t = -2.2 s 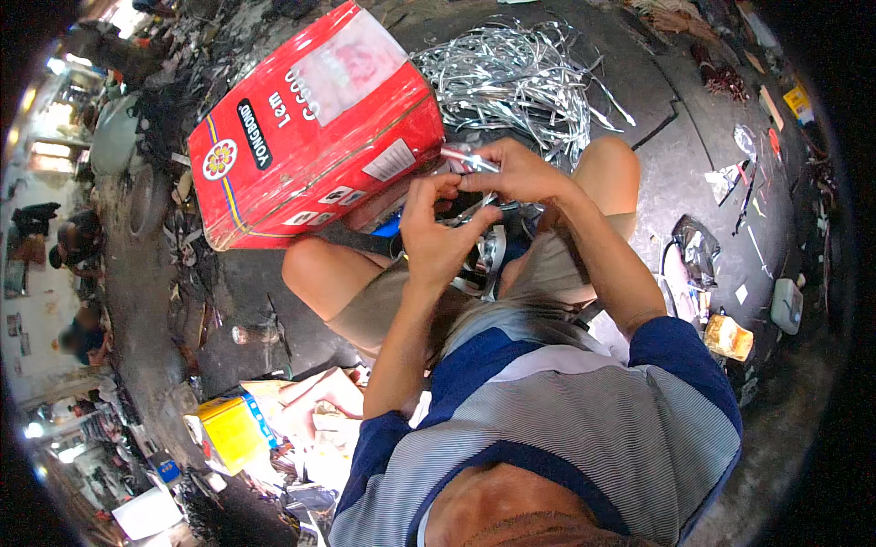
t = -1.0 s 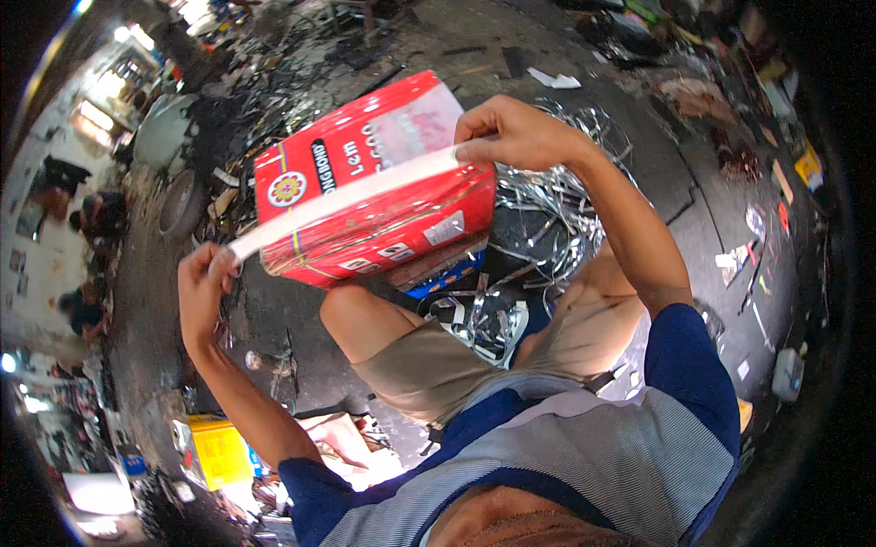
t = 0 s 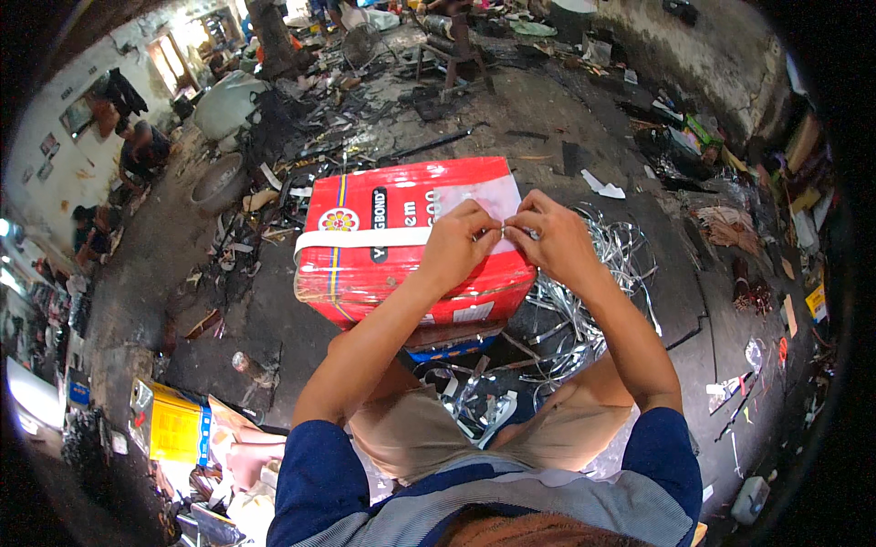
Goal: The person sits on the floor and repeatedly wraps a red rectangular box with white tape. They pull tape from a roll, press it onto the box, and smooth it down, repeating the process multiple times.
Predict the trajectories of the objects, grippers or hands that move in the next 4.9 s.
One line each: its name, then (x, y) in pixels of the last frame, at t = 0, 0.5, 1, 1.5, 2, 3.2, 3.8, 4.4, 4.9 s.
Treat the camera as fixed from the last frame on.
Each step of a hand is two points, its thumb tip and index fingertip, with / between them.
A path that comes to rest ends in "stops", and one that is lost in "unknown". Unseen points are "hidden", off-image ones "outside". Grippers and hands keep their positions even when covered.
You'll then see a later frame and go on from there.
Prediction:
silver strip with white backing: (359, 238) (358, 237) (358, 238) (360, 239) (367, 240) (515, 265) (514, 260) (524, 269) (543, 274)
left hand: (497, 233)/(494, 226) (499, 236)/(496, 229) (495, 230)/(493, 226) (501, 225)/(496, 221) (523, 220)/(521, 218) (512, 220)/(515, 218) (509, 219)/(514, 216) (514, 237)/(522, 221) (521, 235)/(520, 213)
right hand: (512, 232)/(516, 228) (516, 236)/(516, 227) (513, 228)/(517, 223) (514, 212)/(529, 217) (541, 211)/(538, 228) (512, 302)/(515, 310) (514, 309)/(523, 313) (542, 314)/(547, 313) (573, 278)/(577, 279)

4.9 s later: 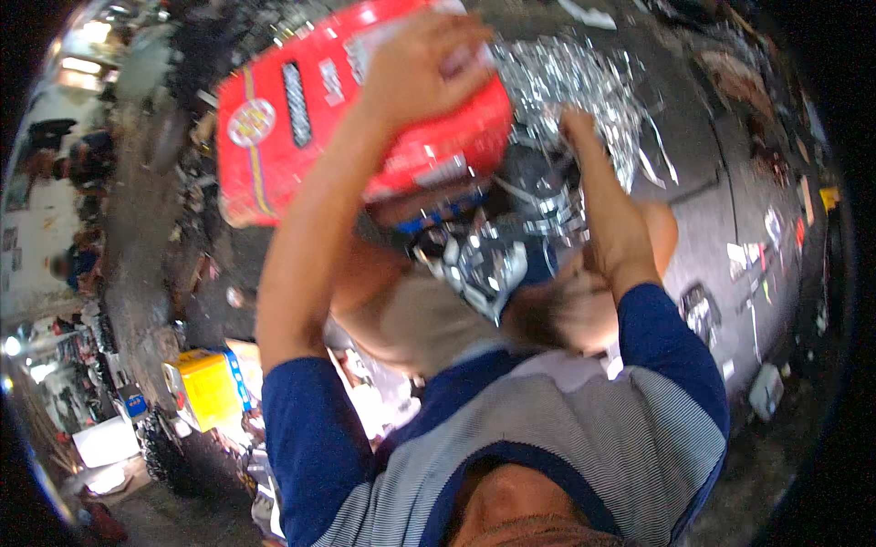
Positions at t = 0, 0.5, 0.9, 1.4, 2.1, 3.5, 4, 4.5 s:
silver strip with white backing: hidden hidden (491, 237) (492, 271) (343, 296) (306, 105) (300, 112) (302, 112)
left hand: (489, 65)/(484, 38) (507, 109)/(512, 70) (451, 290)/(453, 267) (506, 270)/(498, 260) (377, 294)/(363, 284) (478, 58)/(469, 51) (462, 60)/(458, 56) (456, 55)/(452, 51)
right hand: (573, 113)/(577, 114) (499, 247)/(502, 240) (528, 261)/(524, 248) (515, 276)/(499, 242) (469, 302)/(432, 234) (489, 47)/(486, 38) (486, 50)/(491, 44) (486, 46)/(486, 16)

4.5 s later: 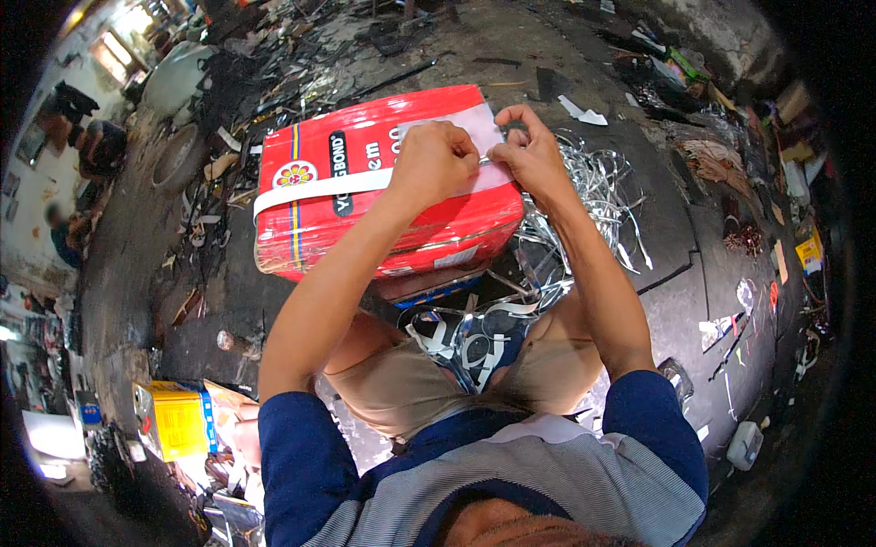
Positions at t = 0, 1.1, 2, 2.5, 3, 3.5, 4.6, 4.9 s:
silver strip with white backing: (335, 186) (345, 190) (515, 197) (516, 202) (518, 207) (527, 214) hidden hidden
silver strip with white backing: hidden hidden hidden hidden hidden hidden (461, 290) (357, 178)
left hand: (473, 159)/(469, 154) (493, 150)/(492, 147) (492, 145)/(488, 143) (493, 149)/(490, 146) (493, 159)/(506, 149) (493, 157)/(506, 141) (384, 309)/(379, 313) (225, 209)/(218, 216)
right hand: (497, 153)/(500, 125) (494, 110)/(503, 119) (502, 228)/(507, 230) (511, 244)/(516, 244) (522, 252)/(526, 256) (571, 210)/(563, 214) (530, 279)/(536, 273) (493, 162)/(499, 166)

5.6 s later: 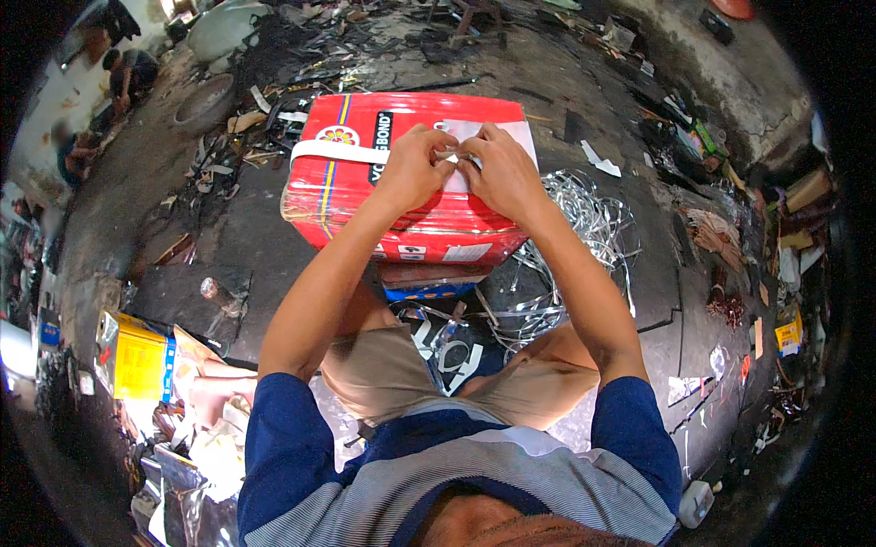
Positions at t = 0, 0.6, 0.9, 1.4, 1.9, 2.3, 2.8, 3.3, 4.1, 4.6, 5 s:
silver strip with white backing: (342, 152) (364, 161) (369, 161) (362, 160) (363, 160) (372, 163) (376, 161) (378, 177) (496, 228) (504, 224) (504, 257)
left hand: (450, 164)/(452, 149) (508, 165)/(504, 159) (503, 172)/(503, 165) (500, 168)/(498, 162) (504, 163)/(497, 159) (520, 164)/(513, 162) (524, 163)/(521, 161) (514, 165)/(516, 161) (512, 165)/(520, 160) (511, 173)/(525, 165) (515, 184)/(536, 162)
right hand: (466, 163)/(466, 152) (527, 170)/(525, 162) (524, 175)/(526, 169) (521, 167)/(524, 162) (518, 157)/(531, 158) (535, 156)/(534, 174) (536, 119)/(540, 137) (512, 186)/(508, 187) (499, 269)/(505, 270) (519, 270)/(518, 272) (533, 284)/(531, 286)

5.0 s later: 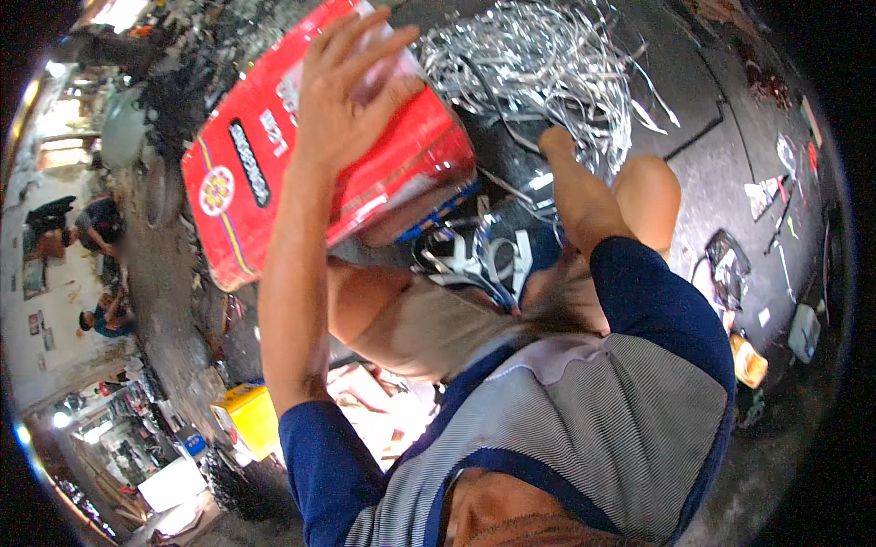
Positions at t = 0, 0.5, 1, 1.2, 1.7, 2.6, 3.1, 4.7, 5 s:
silver strip with white backing: hidden hidden (463, 257) (482, 261) (297, 248) (253, 177) (248, 172) (271, 172) (271, 165)
left hand: (408, 78)/(411, 35) (415, 70)/(404, 22) (489, 266)/(475, 226) (475, 267)/(471, 245) (229, 299)/(216, 291) (382, 68)/(376, 60) (387, 78)/(376, 73) (394, 64)/(389, 64) (406, 45)/(401, 49)
right hand: (550, 133)/(550, 135) (505, 151)/(514, 147) (466, 280)/(459, 265) (472, 309)/(462, 270) (404, 198)/(389, 167) (393, 62)/(395, 48) (410, 65)/(401, 51) (412, 36)/(433, 54) (429, 22)/(436, 44)

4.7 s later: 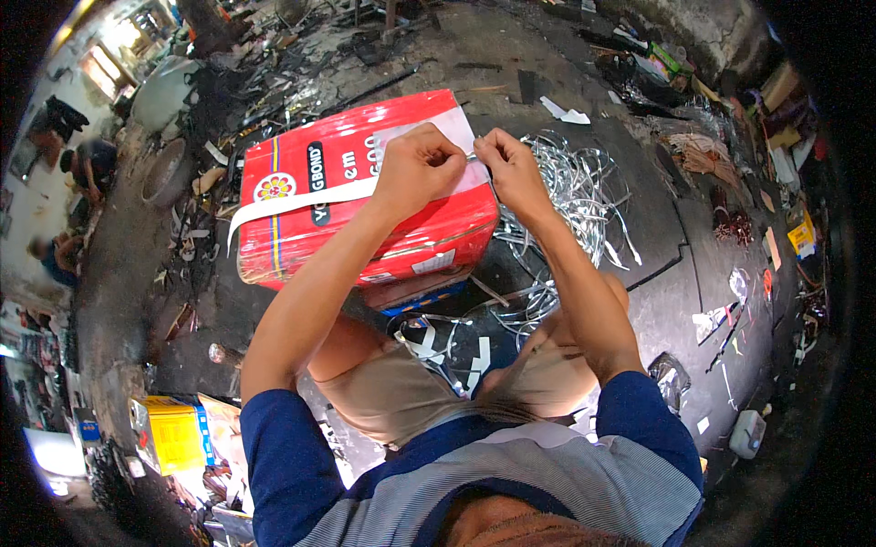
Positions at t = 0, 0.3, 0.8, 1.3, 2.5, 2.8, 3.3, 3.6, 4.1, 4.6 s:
silver strip with white backing: (328, 196) (330, 190) (339, 193) (475, 203) (589, 221) (594, 255) (567, 362) (554, 375) (491, 320) (674, 223)
left hand: (460, 156)/(455, 155) (472, 146)/(467, 148) (467, 152)/(465, 149) (461, 152)/(462, 147) (458, 147)/(460, 141) (459, 151)/(463, 143) (492, 253)/(492, 243) (477, 269)/(468, 270) (373, 286)/(384, 294) (461, 321)/(462, 320)
right hand: (477, 141)/(483, 160) (492, 136)/(489, 154) (475, 134)/(469, 140) (482, 244)/(484, 247) (666, 155)/(649, 139) (494, 142)/(484, 153) (506, 263)/(503, 270) (484, 288)/(482, 294) (506, 317)/(500, 328) (659, 150)/(645, 164)

